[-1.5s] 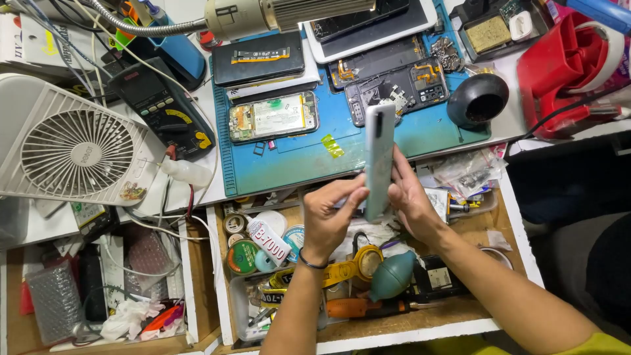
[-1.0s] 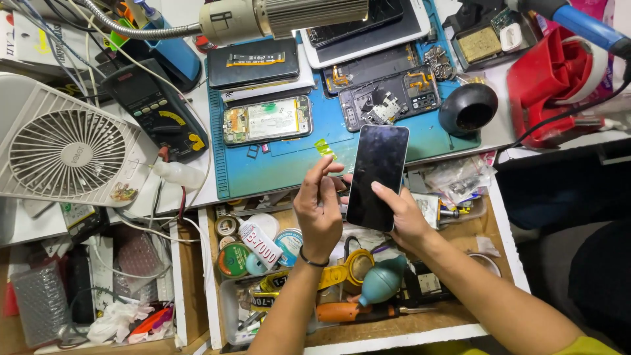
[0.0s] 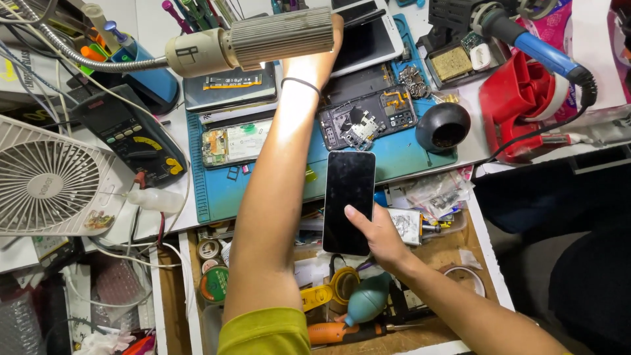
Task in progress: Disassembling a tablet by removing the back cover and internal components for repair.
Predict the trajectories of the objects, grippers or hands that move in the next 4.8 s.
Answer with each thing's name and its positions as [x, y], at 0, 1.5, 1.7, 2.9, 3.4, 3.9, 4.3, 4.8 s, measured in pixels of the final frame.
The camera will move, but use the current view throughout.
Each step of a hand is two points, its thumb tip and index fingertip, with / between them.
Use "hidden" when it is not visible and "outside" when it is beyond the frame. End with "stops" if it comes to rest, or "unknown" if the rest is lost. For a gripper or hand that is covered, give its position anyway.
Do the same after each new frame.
light-edged smartphone: [349, 202] [359, 198] [353, 202] [335, 217] [277, 215] [247, 209] [222, 220] [222, 220]
black smartphone: [355, 19] hidden hidden [345, 196] hidden hidden hidden hidden
white tablet: [360, 44] [360, 44] [360, 44] [360, 44] [360, 44] [360, 44] [360, 44] [340, 48]
left hand: [316, 72]/[328, 37] [360, 221]/[325, 165] [359, 240]/[317, 172] [348, 242]/[317, 189] [268, 246]/[267, 183] [235, 231]/[239, 180] [286, 135]/[305, 114] [304, 74]/[316, 47]
right hand: [345, 205]/[337, 199] [362, 204]/[338, 199] [361, 205]/[346, 189] [363, 230]/[391, 169] [382, 204]/[384, 160] [382, 200]/[376, 165] [382, 195]/[374, 169] [377, 199]/[372, 177]

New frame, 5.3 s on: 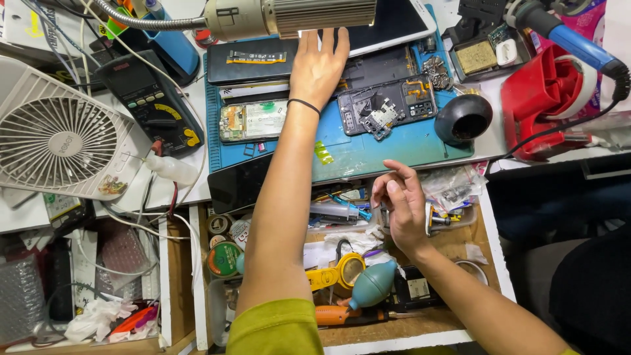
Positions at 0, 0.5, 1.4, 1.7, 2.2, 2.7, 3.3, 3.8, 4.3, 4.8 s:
white tablet: [375, 25] [401, 36] [371, 145] [381, 150] [394, 170] [340, 171] [355, 160] [357, 157] stops
left hand: [329, 45]/[342, 30] [340, 81]/[347, 67] [348, 193]/[349, 190] [369, 220]/[359, 214] [350, 199]/[353, 183] [303, 187]/[314, 193] [342, 216]/[332, 164] [339, 213]/[328, 163] [339, 210]/[328, 161] [331, 205]/[327, 169]
right hand: [390, 185]/[384, 165] [389, 184]/[381, 166] [418, 163]/[387, 163] [413, 163]/[404, 129] [403, 186]/[380, 196] [384, 179]/[368, 189] [386, 167]/[371, 174] [389, 164]/[376, 171] [401, 168]/[388, 171] [399, 171]/[386, 174]

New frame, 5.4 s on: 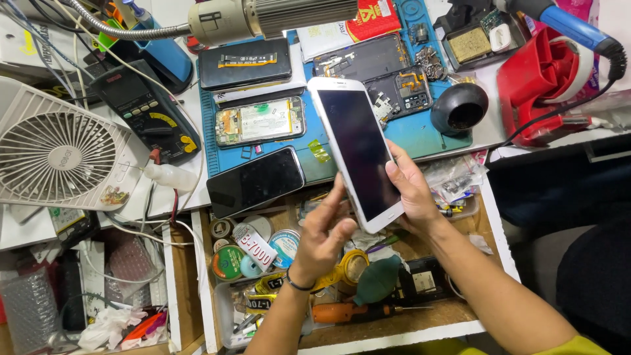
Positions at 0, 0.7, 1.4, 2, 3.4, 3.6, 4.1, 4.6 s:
white tablet: [357, 153] [366, 154] [367, 153] [368, 154] [335, 197] [337, 195] [333, 192] [361, 191]
left hand: [355, 221]/[345, 173] [401, 259]/[385, 199] [403, 259]/[384, 199] [404, 261]/[386, 200] [262, 189]/[256, 171] [265, 189]/[258, 170] [273, 187]/[254, 159] [410, 287]/[360, 184]
right hand: [387, 161]/[380, 139] [381, 170]/[357, 159] [382, 171]/[358, 158] [382, 170]/[358, 157] [368, 180]/[354, 157] [370, 179]/[355, 155] [367, 177]/[355, 154] [367, 181]/[350, 167]

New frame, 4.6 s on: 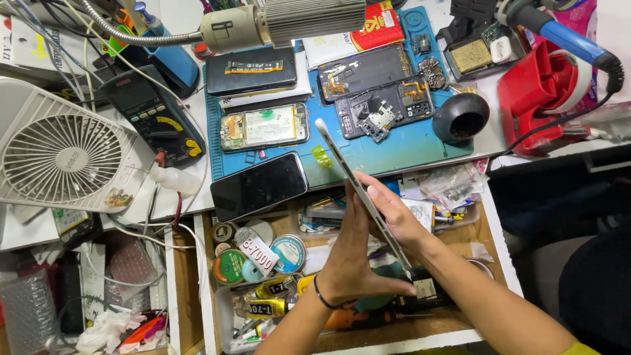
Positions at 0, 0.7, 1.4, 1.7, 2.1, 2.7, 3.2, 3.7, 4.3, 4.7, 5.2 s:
white tablet: [364, 197] [378, 176] [346, 221] [346, 222] [345, 225] [342, 231] [345, 225] [393, 163] [370, 162] [358, 154] [340, 150]
white tablet back cover: hidden [377, 176] hidden hidden hidden hidden hidden [392, 163] hidden hidden hidden
left hand: [412, 294]/[363, 191] [414, 259]/[393, 208] [325, 203]/[294, 169] [318, 205]/[291, 175] [302, 208]/[290, 191] [304, 220]/[287, 208] [303, 212]/[293, 192] [397, 256]/[394, 207] [366, 232]/[357, 184] [342, 209]/[336, 170] [319, 202]/[317, 170]
right hand: [369, 187]/[353, 174] [412, 210]/[350, 189] [367, 260]/[330, 195] [366, 261]/[332, 196] [364, 267]/[333, 199] [370, 280]/[329, 209] [371, 272]/[331, 202] [425, 205]/[364, 165] [391, 195]/[398, 149] [437, 179]/[431, 138] [422, 185]/[405, 148]

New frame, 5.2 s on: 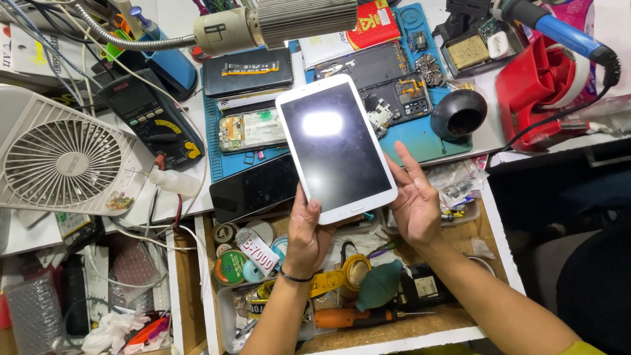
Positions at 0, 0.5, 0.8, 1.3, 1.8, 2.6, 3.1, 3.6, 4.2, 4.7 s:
white tablet: [336, 149] [331, 151] [334, 152] [365, 162] [354, 174] [355, 175] [377, 167] [392, 167] [371, 173] [378, 174]
left hand: [316, 202]/[313, 170] [331, 204]/[318, 179] [340, 209]/[326, 185] [383, 244]/[367, 199] [315, 140]/[302, 106] [313, 132]/[313, 111] [385, 220]/[365, 167] [387, 239]/[374, 197] [384, 228]/[367, 176] [385, 248]/[376, 195]
right hand: [420, 183]/[402, 146] [414, 178]/[388, 150] [410, 176]/[386, 150] [373, 234]/[380, 146] [384, 230]/[363, 153] [374, 230]/[372, 152] [397, 202]/[387, 143] [389, 191]/[390, 144] [397, 229]/[372, 154] [385, 215]/[369, 171]

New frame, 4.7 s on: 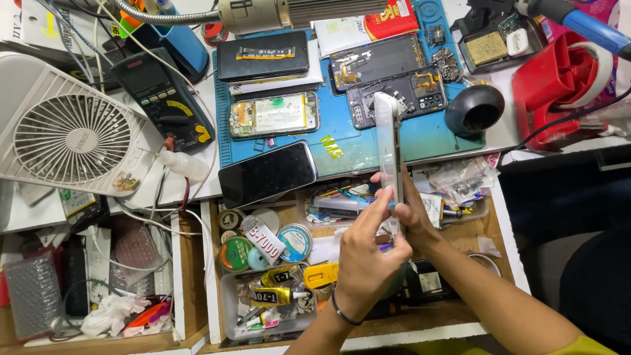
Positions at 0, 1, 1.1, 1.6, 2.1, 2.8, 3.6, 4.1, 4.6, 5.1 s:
white tablet: [392, 166] [407, 154] [409, 153] [402, 171] [380, 169] [364, 179] [374, 172] [398, 165] [410, 158] [409, 163]
white tablet back cover: [386, 164] [401, 152] [403, 151] [396, 174] hidden hidden hidden [384, 160] [406, 158] [396, 161]
left hand: [397, 239]/[390, 185] [411, 186]/[410, 133] [414, 182]/[413, 123] [410, 112]/[419, 77] [358, 143]/[371, 135] [322, 204]/[342, 107] [349, 165]/[356, 123] [384, 207]/[371, 142] [387, 233]/[396, 188] [385, 213]/[400, 189]
right hand: [398, 206]/[381, 164] [412, 198]/[382, 166] [413, 197]/[381, 169] [410, 205]/[379, 157] [379, 233]/[385, 155] [371, 248]/[371, 177] [390, 231]/[373, 161] [412, 215]/[389, 155] [428, 194]/[376, 170] [440, 188]/[379, 166]

